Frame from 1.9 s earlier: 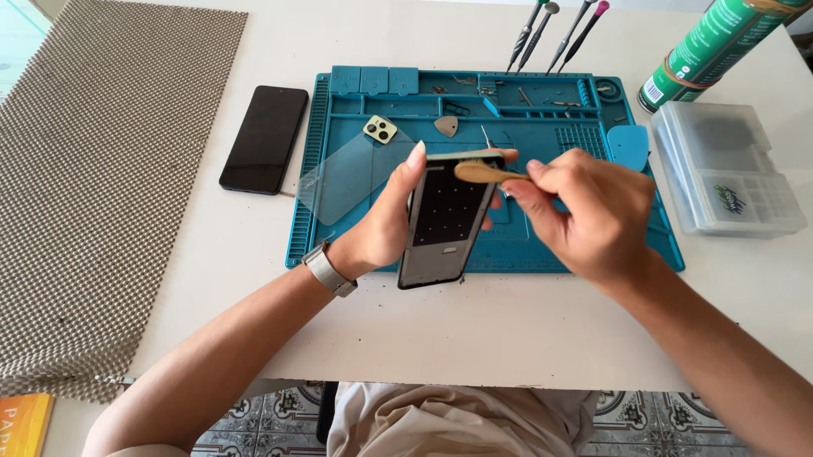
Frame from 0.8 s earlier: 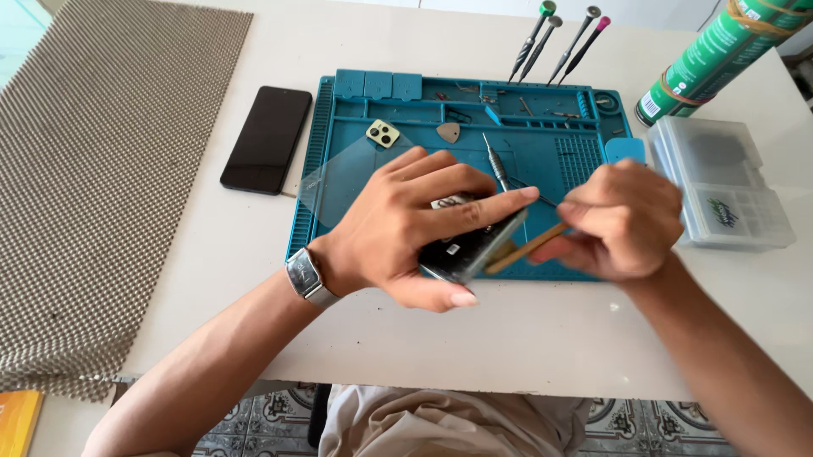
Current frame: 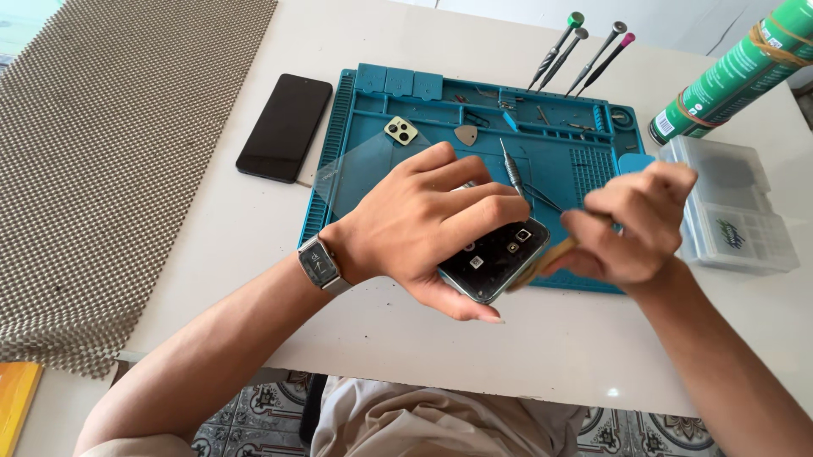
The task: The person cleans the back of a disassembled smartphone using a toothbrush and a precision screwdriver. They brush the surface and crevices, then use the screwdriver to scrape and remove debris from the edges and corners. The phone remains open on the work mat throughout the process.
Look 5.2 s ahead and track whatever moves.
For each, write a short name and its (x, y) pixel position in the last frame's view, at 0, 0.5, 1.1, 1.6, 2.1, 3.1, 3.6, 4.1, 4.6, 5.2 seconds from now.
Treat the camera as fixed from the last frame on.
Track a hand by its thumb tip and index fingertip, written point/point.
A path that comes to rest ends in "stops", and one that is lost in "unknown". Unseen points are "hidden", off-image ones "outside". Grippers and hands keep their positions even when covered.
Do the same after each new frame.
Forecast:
disassembled smartphone body: (475, 244) (477, 241) (471, 223) (480, 236) (473, 218) (479, 212) (478, 211) (507, 178) (476, 219) (472, 214)
bamboo toothbrush: (570, 244) (595, 211) (587, 187) (608, 176) (615, 192) (602, 215) (576, 225) (599, 200) (595, 183) (618, 179)
left hand: (501, 320)/(515, 211) (477, 299)/(498, 211) (426, 120)/(514, 163) (522, 315)/(509, 195) (517, 311)/(513, 221) (526, 309)/(519, 216) (521, 311)/(524, 220) (503, 198)/(509, 169) (457, 121)/(533, 166) (435, 107)/(526, 159)
right hand: (540, 271)/(573, 220) (561, 227)/(587, 190) (556, 182)/(576, 182) (591, 171)/(595, 177) (594, 194)/(594, 187) (577, 229)/(603, 204) (551, 245)/(582, 209) (573, 209)/(591, 193) (564, 176)/(582, 185) (594, 173)/(607, 184)

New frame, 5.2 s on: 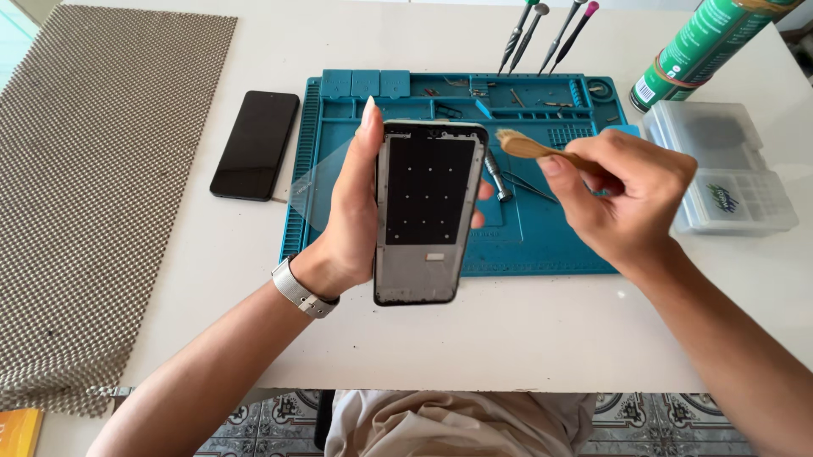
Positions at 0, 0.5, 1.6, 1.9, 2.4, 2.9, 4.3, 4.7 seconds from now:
disassembled smartphone body: (426, 213) (433, 226) (413, 194) (417, 203) (436, 238) (416, 199) (432, 214) (439, 223)
bamboo toothbrush: (574, 160) (578, 180) (562, 143) (548, 172) (559, 174) stops
dark gray precision screwdriver: (493, 170) (493, 170) (493, 170) (493, 170) (504, 183) (483, 192) (517, 204) (545, 202)
left hand: (368, 113)/(476, 152) (368, 120)/(495, 165) (342, 108)/(448, 131) (349, 120)/(447, 140) (359, 133)/(462, 176) (340, 108)/(442, 138) (383, 120)/(471, 155) (395, 130)/(470, 161)
right hand: (548, 157)/(566, 166) (549, 177)/(574, 182) (553, 144)/(554, 139) (514, 163)/(524, 153) (506, 186)/(517, 185) (487, 213)/(500, 194) (490, 203)/(491, 163) (488, 211)/(480, 175)

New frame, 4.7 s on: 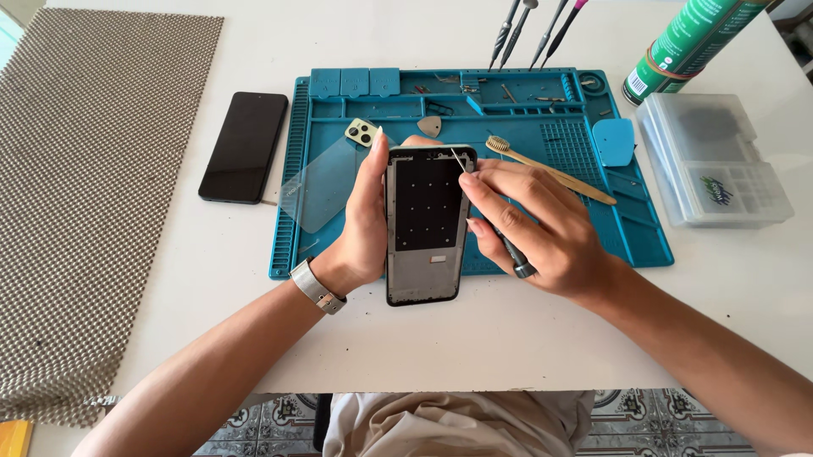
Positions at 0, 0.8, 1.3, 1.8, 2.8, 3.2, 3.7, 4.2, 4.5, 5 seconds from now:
disassembled smartphone body: (427, 226) (430, 229) (427, 227) (423, 220) (408, 198) (406, 197) (400, 197) (407, 201) stops
dark gray precision screwdriver: (495, 221) (502, 225) (500, 224) (502, 218) (481, 232) (479, 253) (477, 257) (474, 251) (483, 245) (483, 250)
left hand: (380, 134)/(457, 163) (380, 139)/(458, 168) (379, 138)/(456, 166) (372, 132)/(453, 159) (354, 135)/(419, 133) (351, 127)/(417, 132) (344, 125)/(415, 125) (357, 145)/(427, 140) (354, 136)/(421, 140) (356, 134)/(422, 136)
right hand: (476, 212)/(465, 177) (479, 217)/(470, 184) (478, 214)/(469, 182) (486, 203)/(482, 168) (472, 218)/(457, 193) (466, 231)/(451, 219) (464, 241)/(450, 238) (457, 249)/(451, 247) (466, 241)/(456, 246) (461, 249)/(451, 252)

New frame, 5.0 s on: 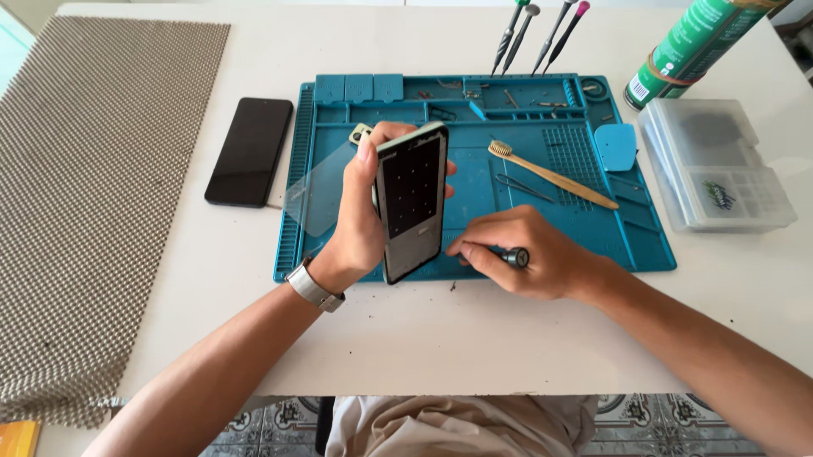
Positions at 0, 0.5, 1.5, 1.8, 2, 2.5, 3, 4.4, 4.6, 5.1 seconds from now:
dark gray precision screwdriver: (488, 253) (483, 261) (447, 275) (437, 282) (432, 287) (431, 284) (434, 267) (435, 211) (480, 206) (552, 176)
left hand: (361, 139)/(426, 140) (354, 151)/(426, 165) (354, 151)/(425, 160) (355, 144)/(434, 146) (352, 141)/(443, 141) (349, 139)/(443, 146) (339, 142)/(442, 148) (355, 145)/(420, 150) (351, 147)/(433, 151) (354, 137)/(433, 151)
right hand: (467, 252)/(456, 254) (462, 263)/(450, 265) (427, 288)/(409, 279) (421, 295)/(401, 283) (418, 295)/(396, 286) (414, 296)/(392, 282) (421, 276)/(398, 256) (413, 208)/(392, 185) (458, 186)/(435, 178) (558, 183)/(537, 164)

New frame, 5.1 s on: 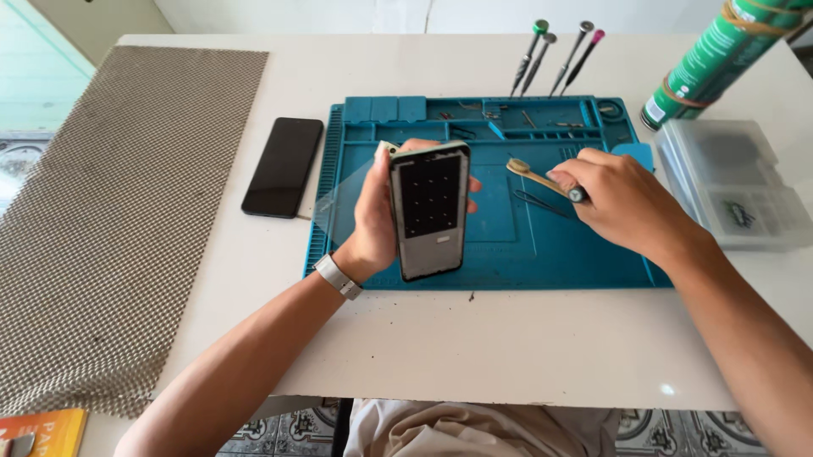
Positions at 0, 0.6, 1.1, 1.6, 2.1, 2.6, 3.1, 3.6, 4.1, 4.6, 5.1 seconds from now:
disassembled smartphone body: (431, 212) (443, 222) (447, 221) (441, 218) (438, 220) (449, 229) (440, 225) (444, 236) (466, 244) (470, 243) (472, 238)
bamboo toothbrush: (564, 190) (565, 184) (560, 164) (559, 165) (543, 180) (529, 183) (564, 159) (577, 166) stops
dark gray precision screwdriver: (568, 188) (575, 185) (577, 172) (575, 173) (560, 215) (547, 227) (573, 181) (597, 170) (569, 254) (548, 254) (543, 251)
left hand: (382, 147)/(454, 161) (469, 293)/(463, 199) (497, 304)/(479, 224) (491, 298)/(476, 217) (387, 141)/(471, 161) (405, 148)/(489, 176) (384, 142)/(483, 170) (389, 147)/(484, 183) (421, 163)/(496, 202) (430, 172)/(494, 203) (446, 181)/(488, 199)
right hand: (574, 194)/(554, 176) (574, 193)/(574, 185) (565, 175)/(569, 162) (558, 175)/(565, 164) (533, 196)/(530, 173) (530, 196)/(510, 177) (569, 175)/(553, 141) (585, 157)/(583, 153) (539, 307)/(533, 238) (508, 295)/(509, 235) (498, 276)/(508, 227)

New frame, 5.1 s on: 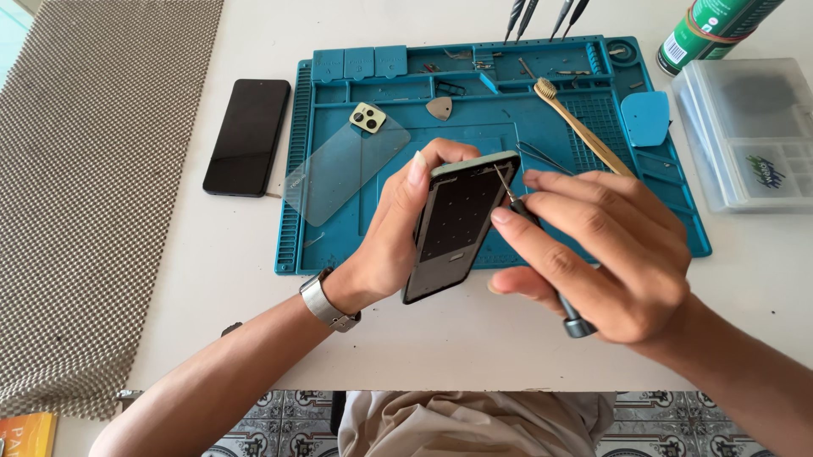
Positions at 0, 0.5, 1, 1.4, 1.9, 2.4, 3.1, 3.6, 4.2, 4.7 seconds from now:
disassembled smartphone body: (456, 226) (442, 225) (452, 224) (450, 222) (454, 224) (458, 225) (459, 241) (458, 248) (458, 251) (456, 244)
dark gray precision screwdriver: (540, 248) (552, 245) (526, 243) (529, 243) (530, 243) (534, 247) (550, 260) (553, 262) (556, 265) (551, 252)
left hand: (418, 160)/(476, 175) (381, 123)/(484, 168) (396, 150)/(471, 161) (398, 165)/(470, 164) (407, 171)/(473, 170) (412, 181)/(473, 178) (403, 152)/(494, 184) (413, 145)/(506, 202) (430, 145)/(509, 209) (425, 143)/(506, 198)
right hand: (484, 279)/(497, 218) (495, 288)/(508, 224) (472, 283)/(481, 224) (474, 281)/(484, 221) (472, 283)/(486, 220) (476, 289)/(494, 220) (494, 301)/(505, 236) (503, 304)/(508, 237) (504, 308)/(508, 234) (503, 281)/(507, 225)

